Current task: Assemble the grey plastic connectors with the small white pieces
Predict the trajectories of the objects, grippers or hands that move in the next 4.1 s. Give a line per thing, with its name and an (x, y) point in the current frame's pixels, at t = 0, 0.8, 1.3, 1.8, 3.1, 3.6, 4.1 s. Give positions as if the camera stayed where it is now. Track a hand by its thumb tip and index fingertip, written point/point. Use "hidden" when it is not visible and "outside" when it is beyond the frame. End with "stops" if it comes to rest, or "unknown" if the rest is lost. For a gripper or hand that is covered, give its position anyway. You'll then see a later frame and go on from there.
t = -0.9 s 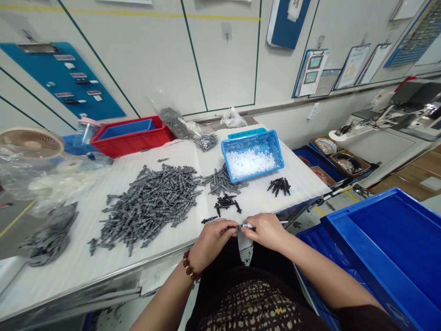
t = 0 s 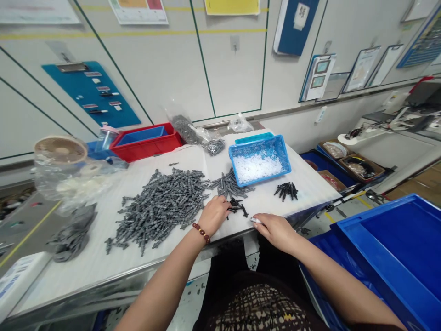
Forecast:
slim silver trimming knife: (256, 220) (252, 226) (250, 230) (250, 230) (254, 221) (256, 219) (249, 226)
black plastic connector: (230, 207) (241, 225) (240, 230) (241, 231) (210, 220) hidden hidden
black plastic connector: hidden hidden hidden hidden hidden (229, 207) (239, 226)
left hand: (230, 210)/(230, 211) (242, 226)/(245, 224) (244, 231)/(246, 231) (243, 231)/(247, 232) (208, 218)/(209, 219) (227, 210)/(230, 209) (236, 225)/(239, 227)
right hand: (254, 223)/(252, 221) (255, 229)/(254, 231) (250, 234)/(251, 235) (254, 235)/(252, 237) (253, 224)/(251, 223) (258, 221)/(258, 224) (252, 228)/(253, 231)

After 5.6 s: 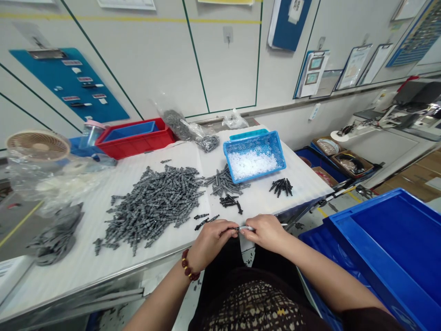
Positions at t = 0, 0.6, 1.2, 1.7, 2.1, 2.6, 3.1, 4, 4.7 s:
slim silver trimming knife: (247, 228) (249, 215) (250, 214) (242, 224) (248, 227) (244, 227) (247, 228) (249, 215) (242, 234)
black plastic connector: (236, 230) (203, 214) (201, 210) (200, 208) (200, 208) (200, 208) (200, 208) hidden hidden
black plastic connector: hidden hidden (232, 206) (231, 225) (235, 227) (233, 228) (236, 230) hidden hidden
black plastic connector: hidden hidden hidden hidden hidden hidden hidden (229, 200) (227, 214)
left hand: (235, 229)/(240, 229) (204, 214)/(206, 212) (228, 206)/(232, 205) (235, 225)/(236, 225) (237, 227)/(240, 226) (233, 227)/(238, 227) (235, 230)/(240, 230) (229, 205)/(231, 206) (233, 216)/(232, 224)
right hand: (241, 231)/(250, 232) (250, 217)/(249, 219) (253, 217)/(254, 221) (247, 227)/(245, 229) (243, 229)/(250, 230) (249, 230)/(245, 233) (241, 231)/(251, 233) (252, 218)/(249, 213) (243, 239)/(250, 234)

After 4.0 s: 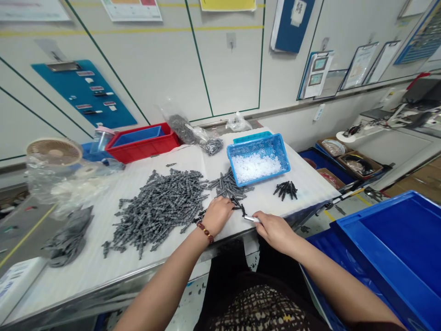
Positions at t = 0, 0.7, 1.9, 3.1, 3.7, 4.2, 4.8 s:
slim silver trimming knife: (253, 219) (246, 238) (251, 230) (249, 236) (250, 237) (253, 232) (255, 222)
black plastic connector: (233, 203) (231, 218) (239, 232) (239, 238) (239, 238) (235, 235) hidden
left hand: (232, 209)/(234, 210) (236, 221)/(236, 229) (231, 235)/(236, 234) (237, 239)/(243, 236) (236, 239)/(243, 237) (228, 236)/(234, 234) (230, 205)/(232, 207)
right hand: (256, 222)/(253, 217) (247, 244)/(255, 238) (251, 233)/(253, 239) (250, 239)/(252, 243) (248, 240)/(253, 242) (247, 235)/(255, 237) (252, 225)/(253, 228)

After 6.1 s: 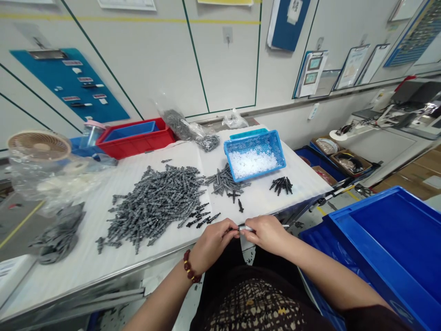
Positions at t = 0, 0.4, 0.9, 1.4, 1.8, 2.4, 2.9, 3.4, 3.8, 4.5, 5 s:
slim silver trimming knife: (246, 228) (245, 228) (247, 229) (249, 227) (251, 219) (253, 215) (250, 219) (246, 224) stops
black plastic connector: (236, 229) (235, 229) (236, 230) (236, 229) (204, 213) hidden hidden hidden hidden hidden hidden
black plastic connector: (234, 198) (234, 198) (234, 198) (234, 198) (234, 198) (233, 192) (234, 219) (235, 225) (236, 229) stops
left hand: (236, 231)/(239, 232) (235, 230)/(240, 229) (235, 231)/(240, 229) (234, 231)/(239, 229) (203, 212)/(206, 210) (231, 196)/(236, 192) (230, 221)/(231, 220) (233, 225)/(235, 226) (238, 230)/(240, 229) (232, 229)/(239, 229) (232, 231)/(238, 229)
right hand: (242, 231)/(249, 233) (250, 232)/(247, 234) (248, 232)/(249, 235) (242, 230)/(251, 231) (249, 221)/(253, 226) (256, 217)/(254, 221) (251, 221)/(251, 226) (248, 228)/(248, 231) (243, 230)/(249, 232) (245, 231)/(249, 235) (242, 230)/(252, 231)

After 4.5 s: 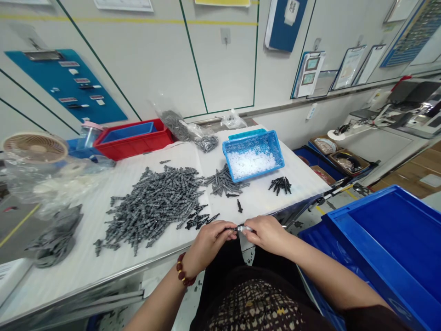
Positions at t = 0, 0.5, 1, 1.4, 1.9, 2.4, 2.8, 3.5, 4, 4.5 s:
slim silver trimming knife: (245, 228) (247, 227) (249, 218) (253, 213) (248, 220) (245, 230) (243, 229) (244, 230) (244, 232) (250, 231)
black plastic connector: (234, 229) (233, 230) (195, 212) hidden hidden hidden hidden hidden hidden hidden
black plastic connector: (232, 195) (232, 195) (232, 195) (233, 195) (235, 218) (234, 230) (233, 231) (233, 231) (233, 232) (237, 232)
left hand: (231, 229)/(238, 229) (231, 232)/(237, 229) (201, 212)/(201, 210) (233, 195)/(234, 198) (230, 221)/(235, 219) (236, 230)/(239, 228) (231, 230)/(237, 229) (231, 232)/(237, 231) (230, 233)/(237, 232) (234, 234)/(241, 234)
right hand: (244, 231)/(248, 235) (240, 230)/(251, 231) (249, 221)/(248, 222) (255, 216)/(251, 216) (252, 222)/(252, 225) (240, 232)/(248, 233) (249, 232)/(242, 233) (247, 233)/(247, 238) (247, 233)/(247, 238) (243, 234)/(255, 236)

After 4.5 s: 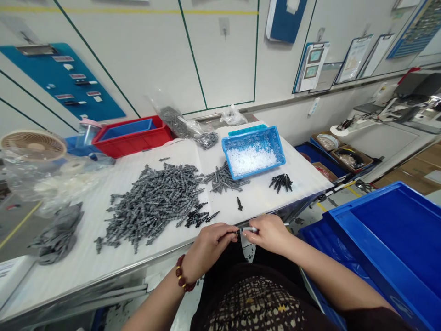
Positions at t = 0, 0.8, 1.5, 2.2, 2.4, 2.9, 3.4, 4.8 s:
slim silver trimming knife: (250, 229) (249, 226) (247, 226) (253, 214) (256, 214) (237, 224) (213, 243) (168, 293)
black plastic connector: (240, 204) (240, 204) (240, 204) (239, 204) (241, 203) (215, 228) (189, 259) outside
left hand: (234, 232)/(240, 232) (235, 231)/(242, 227) (227, 229)/(233, 225) (236, 205)/(240, 206) (239, 204)/(241, 204) (218, 227)/(218, 225) (198, 254)/(203, 247) (142, 323)/(155, 305)
right hand: (243, 232)/(255, 234) (242, 226)/(254, 230) (242, 230)/(252, 228) (257, 219)/(248, 215) (260, 218)/(255, 220) (242, 227)/(238, 229) (218, 245)/(216, 248) (179, 288)/(171, 299)

